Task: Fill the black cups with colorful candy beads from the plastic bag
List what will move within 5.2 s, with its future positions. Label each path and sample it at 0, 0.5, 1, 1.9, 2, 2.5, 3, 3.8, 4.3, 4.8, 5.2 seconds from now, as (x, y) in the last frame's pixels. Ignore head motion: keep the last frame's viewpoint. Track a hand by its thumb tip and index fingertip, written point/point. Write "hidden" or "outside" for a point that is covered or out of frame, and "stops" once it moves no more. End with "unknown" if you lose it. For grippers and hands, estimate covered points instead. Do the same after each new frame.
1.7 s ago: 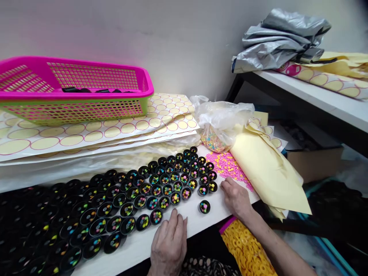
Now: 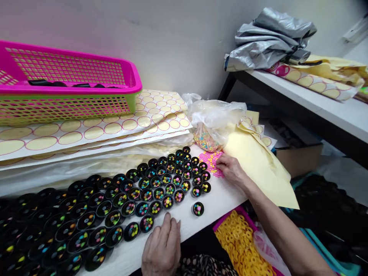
pinch of small candy beads: hidden hidden (212, 165) (219, 190) (218, 190) (215, 173) (188, 148) stops
right hand: (219, 165)/(217, 168) (215, 167)/(213, 171) (214, 167)/(211, 169) (221, 191)/(221, 192) (220, 191)/(220, 190) (216, 173)/(214, 176) (189, 148)/(188, 152) (193, 147)/(192, 149) (222, 176)/(220, 179) (218, 177)/(217, 180) (215, 176)/(215, 181)

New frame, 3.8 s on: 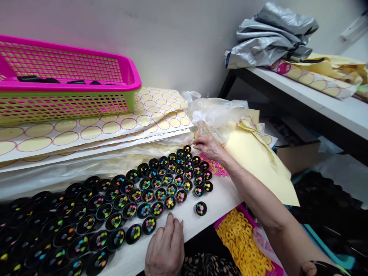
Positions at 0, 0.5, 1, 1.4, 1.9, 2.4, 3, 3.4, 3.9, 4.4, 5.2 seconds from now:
pinch of small candy beads: hidden hidden (218, 173) (215, 174) (217, 180) (217, 185) (181, 151) (179, 152) hidden hidden hidden
pinch of small candy beads: hidden hidden hidden hidden hidden hidden hidden hidden hidden (217, 174) (215, 183)
right hand: (195, 146)/(193, 148) (224, 175)/(222, 178) (220, 176)/(218, 179) (217, 175)/(217, 180) (219, 182)/(218, 185) (220, 185)/(217, 190) (180, 152)/(181, 156) (180, 152)/(181, 157) (188, 147)/(188, 150) (221, 176)/(217, 181) (218, 183)/(216, 188)

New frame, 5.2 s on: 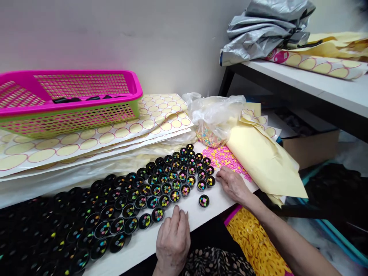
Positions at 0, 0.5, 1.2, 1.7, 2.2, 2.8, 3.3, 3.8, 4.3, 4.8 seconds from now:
pinch of small candy beads: (217, 177) (203, 153) (219, 176) (218, 179) (182, 159) (182, 158) hidden hidden hidden hidden
pinch of small candy beads: hidden hidden hidden hidden hidden hidden hidden (220, 165) (220, 178) (223, 176)
right hand: (219, 177)/(218, 182) (205, 153)/(206, 156) (220, 177)/(218, 181) (219, 179)/(219, 181) (182, 158)/(183, 162) (183, 159)/(184, 164) (222, 155)/(222, 158) (223, 167)/(221, 172) (223, 179)/(221, 181) (224, 176)/(223, 179)

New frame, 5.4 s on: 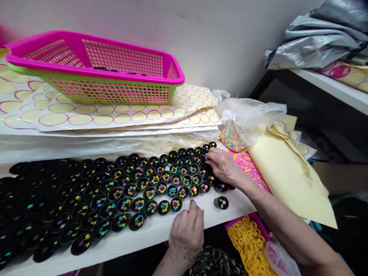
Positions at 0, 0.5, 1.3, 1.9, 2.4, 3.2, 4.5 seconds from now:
pinch of small candy beads: hidden hidden (250, 180) (241, 177) (239, 183) (197, 156) hidden
right hand: (207, 161)/(207, 165) (211, 165)/(207, 168) (252, 182)/(248, 183) (244, 178)/(241, 182) (241, 181)/(238, 186) (196, 157)/(197, 161) (245, 180)/(242, 184)

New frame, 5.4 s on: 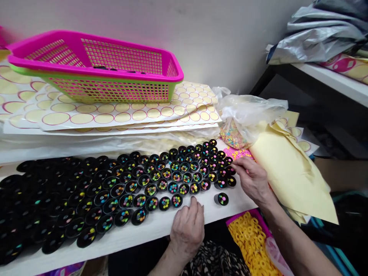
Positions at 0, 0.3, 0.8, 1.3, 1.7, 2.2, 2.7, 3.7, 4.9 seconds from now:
pinch of small candy beads: (232, 164) (195, 165) (193, 162) hidden hidden hidden hidden hidden hidden
pinch of small candy beads: hidden hidden hidden hidden hidden (243, 177) (249, 179) (187, 157) hidden
right hand: (233, 166)/(229, 168) (195, 165)/(195, 169) (197, 167)/(195, 170) (230, 154)/(226, 156) (250, 172)/(245, 175) (244, 178)/(243, 182) (250, 179)/(247, 182) (187, 157)/(188, 162) (240, 176)/(238, 179)

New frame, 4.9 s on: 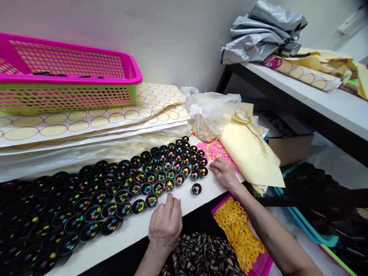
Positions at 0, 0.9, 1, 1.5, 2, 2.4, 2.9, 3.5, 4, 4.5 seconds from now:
pinch of small candy beads: (210, 167) (209, 168) (209, 169) (172, 146) (168, 147) (168, 146) (167, 147) hidden hidden hidden
right hand: (212, 166)/(210, 170) (210, 167)/(209, 171) (211, 168)/(209, 173) (173, 146)/(174, 150) (169, 147)/(169, 150) (171, 146)/(170, 151) (172, 147)/(171, 154) (218, 148)/(216, 149) (215, 161)/(213, 163) (219, 167)/(218, 164)

